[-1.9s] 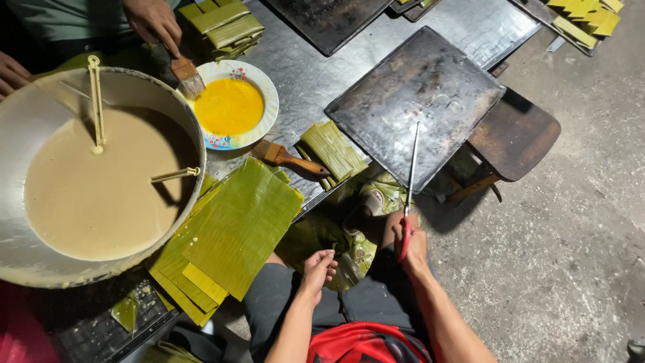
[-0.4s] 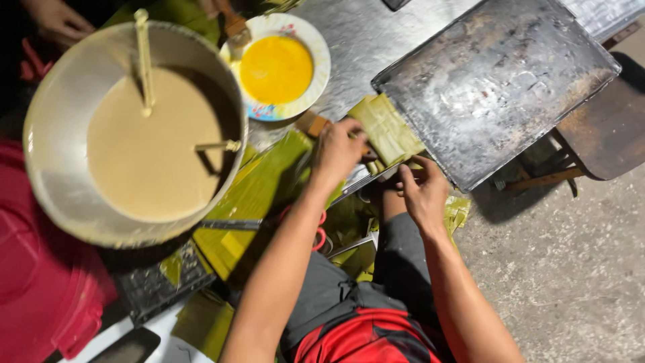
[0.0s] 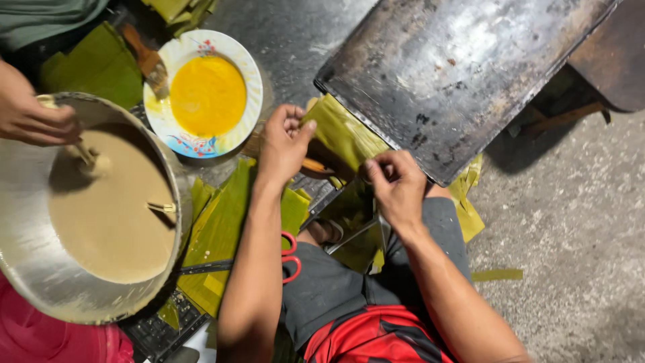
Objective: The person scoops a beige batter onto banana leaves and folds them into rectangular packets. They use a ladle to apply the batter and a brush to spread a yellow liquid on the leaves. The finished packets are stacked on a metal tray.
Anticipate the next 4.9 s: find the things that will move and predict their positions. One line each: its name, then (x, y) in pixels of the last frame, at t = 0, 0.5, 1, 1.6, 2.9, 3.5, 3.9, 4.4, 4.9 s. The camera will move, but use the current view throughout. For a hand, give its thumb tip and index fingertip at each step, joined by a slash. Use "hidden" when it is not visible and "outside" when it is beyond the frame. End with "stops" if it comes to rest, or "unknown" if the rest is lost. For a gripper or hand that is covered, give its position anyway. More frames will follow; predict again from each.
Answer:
folded banana leaf packet: (346, 133) (394, 110) stops
folded banana leaf packet: hidden (352, 131) (352, 131) (359, 117) (427, 88) stops
folded banana leaf packet: hidden (330, 139) (330, 139) (330, 139) (355, 136) (410, 84) (433, 79) stops
folded banana leaf packet: hidden hidden hidden hidden hidden (353, 152) (357, 146) (354, 146) (381, 132)
left hand: (315, 122)/(307, 115) (323, 134)/(316, 121) (318, 186)/(313, 178) (329, 101)/(324, 85) (329, 119)/(323, 109) (372, 79)/(367, 67) (332, 122)/(321, 111) (332, 131)/(323, 107) (358, 112)/(355, 79)
right hand: (371, 161)/(378, 161) (414, 174)/(425, 167) (392, 211)/(394, 204) (369, 148)/(370, 151) (376, 154)/(381, 144) (434, 107)/(440, 101) (366, 168)/(376, 143) (362, 168)/(367, 147) (381, 159)/(378, 158)

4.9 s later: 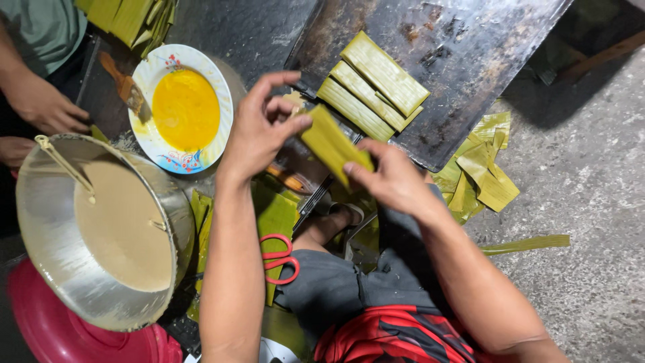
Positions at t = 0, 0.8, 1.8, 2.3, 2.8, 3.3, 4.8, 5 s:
red-handled scissors: (265, 261) (265, 261) (265, 261) (265, 261) (265, 261) (265, 261) (414, 334) (375, 275)
worn metal tray: (433, 55) (433, 55) (433, 55) (372, 153) (284, 292) stops
folded banana leaf packet: (384, 74) (369, 49) (278, 278) stops
folded banana leaf packet: (336, 144) (382, 20) (282, 277) stops
left hand: (308, 123)/(297, 81) (376, 75)/(363, 63) (379, 81)/(363, 62) (347, 63)/(333, 48) (324, 223)/(298, 207) (321, 292)/(319, 279) (395, 248)/(399, 243) (371, 241)/(386, 241)
right hand: (347, 169)/(349, 162) (396, 54)/(394, 28) outside unknown

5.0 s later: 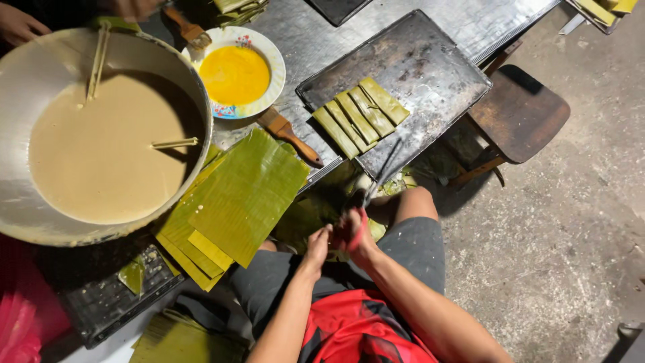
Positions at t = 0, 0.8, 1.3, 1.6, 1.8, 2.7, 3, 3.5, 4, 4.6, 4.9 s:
red-handled scissors: (364, 207) (357, 203) (360, 200) (375, 210) (274, 220) (72, 265) (89, 242) stops
wooden pastry brush: (283, 131) (283, 131) (283, 131) (283, 131) (283, 131) (276, 90) (258, 60) (259, 142) (303, 64) hidden hidden
small cream ladle: (175, 143) (175, 143) (175, 143) (175, 143) (175, 143) (175, 143) (175, 143) (175, 143) (175, 143) (161, 99) (166, 103)
green banana leaf wrapper: (249, 194) (249, 194) (249, 194) (249, 194) (249, 194) (249, 194) (249, 194) (249, 194) (240, 138) (232, 152) (229, 154)
left hand: (333, 225)/(342, 230) (313, 215)/(326, 219) (312, 214)/(325, 217) (330, 213)/(331, 206) (296, 223)/(293, 203) (174, 213)/(154, 209) (256, 210)/(248, 199) (249, 202)/(245, 197) (262, 184)/(261, 178) (262, 199)/(256, 186) (262, 198)/(256, 187)
right hand: (351, 208)/(351, 217) (343, 207)/(339, 221) (348, 205)/(344, 215) (357, 215)/(349, 222) (315, 235)/(312, 223) (288, 101)/(308, 94) (275, 61)/(286, 57) (291, 156)/(292, 154) (291, 66)/(299, 65) (238, 89)/(237, 75) (248, 93)/(244, 79)

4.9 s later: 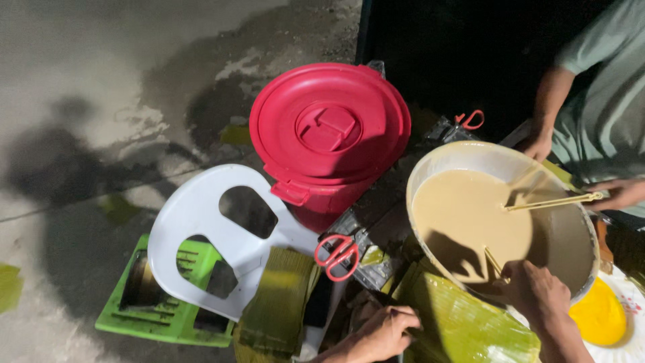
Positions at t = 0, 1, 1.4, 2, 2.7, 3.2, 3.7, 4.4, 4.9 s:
small cream ladle: (494, 262) (486, 250) (508, 230) (535, 260) (526, 249) (553, 242) (538, 246) (512, 275) (501, 339)
green banana leaf wrapper: (474, 323) (466, 317) (469, 323) (472, 323) (468, 313) (460, 311) (461, 311) (462, 314) (453, 308)
left hand: (410, 338)/(417, 326) (414, 331)/(418, 320) (418, 332)/(418, 326) (419, 328)/(420, 324) (414, 321)/(414, 317) (410, 321)/(410, 316) (410, 320)/(410, 316) (408, 324)/(408, 319) (401, 325)/(403, 319)
right hand: (496, 283)/(504, 273) (495, 257)/(499, 251) (550, 264)/(548, 244) (554, 313)/(548, 281) (549, 301)/(540, 266) (574, 304)/(562, 272) (563, 298)/(545, 269) (541, 296)/(523, 282) outside/(497, 342)

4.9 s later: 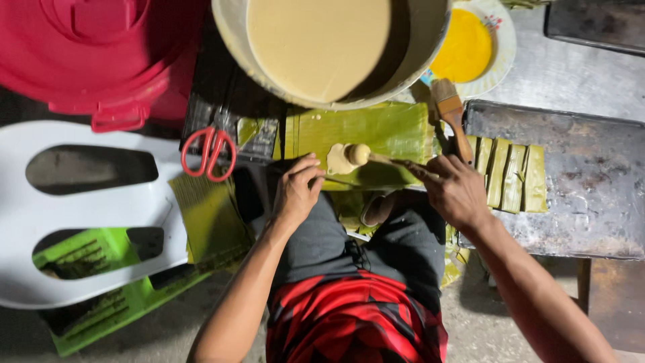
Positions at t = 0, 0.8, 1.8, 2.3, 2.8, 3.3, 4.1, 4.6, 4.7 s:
small cream ladle: (388, 161) (387, 75) (436, 99) stops
green banana leaf wrapper: (363, 144) (358, 133) (358, 162) (383, 160) (409, 157) (417, 197) (513, 243) stops
left hand: (322, 180)/(321, 174) (319, 165)/(319, 160) (321, 167)/(318, 160) (353, 156)/(342, 130) (369, 177)/(382, 154) (386, 171)/(390, 168) (435, 218)/(442, 207) (373, 237)/(368, 224) (377, 226)/(373, 211)
right hand: (428, 181)/(406, 160) (425, 121)/(413, 99) (384, 185)/(392, 152) (404, 173)/(410, 153) (438, 147)/(446, 144) (440, 209)/(451, 183) (522, 253)/(533, 252) (385, 267)/(384, 258) (376, 265)/(374, 254)

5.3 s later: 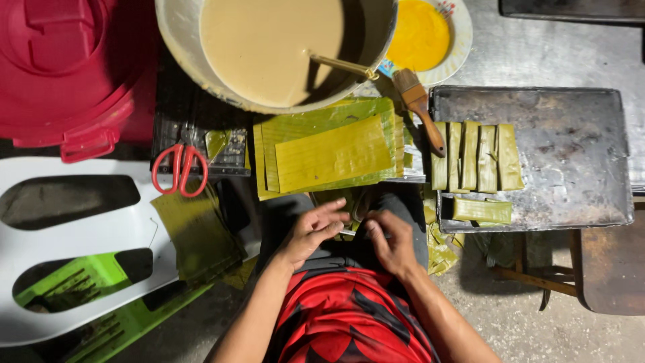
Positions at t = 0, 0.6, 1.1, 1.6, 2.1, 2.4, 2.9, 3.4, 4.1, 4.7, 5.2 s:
wooden pastry brush: (417, 102) (417, 102) (399, 90) (382, 100) (363, 121) (354, 118) (335, 111) (335, 111) (335, 111) (335, 111) hidden
small cream ladle: (343, 65) (343, 65) (343, 65) (343, 65) (343, 65) (343, 65) (282, 59) (282, 32) (290, 141) (303, 156) (259, 66)
yellow-green banana leaf strip: (333, 153) (337, 180) (324, 186) (315, 189) stops
green banana leaf wrapper: (324, 123) (324, 123) (324, 123) (309, 142) (302, 153) (304, 153) (290, 151) (291, 149) (291, 149) (291, 148) (305, 151)
left hand: (335, 218)/(337, 196) (301, 215)/(304, 210) (303, 200)/(304, 188) (275, 193)/(285, 182) (281, 188)/(282, 183) (281, 191)/(281, 185) (278, 190)/(275, 183) (278, 186)/(277, 181) (278, 186)/(275, 183) (275, 195)/(275, 189) (274, 158)/(271, 145)
right hand: (369, 221)/(365, 215) (385, 200)/(383, 193) (407, 120)/(422, 96) (410, 126)/(403, 118) (391, 153)/(385, 146) (381, 100)/(382, 93) (358, 73)/(350, 68) (371, 49)/(367, 48) (361, 146)/(346, 144) (366, 173)/(349, 156) (329, 99)/(325, 96)

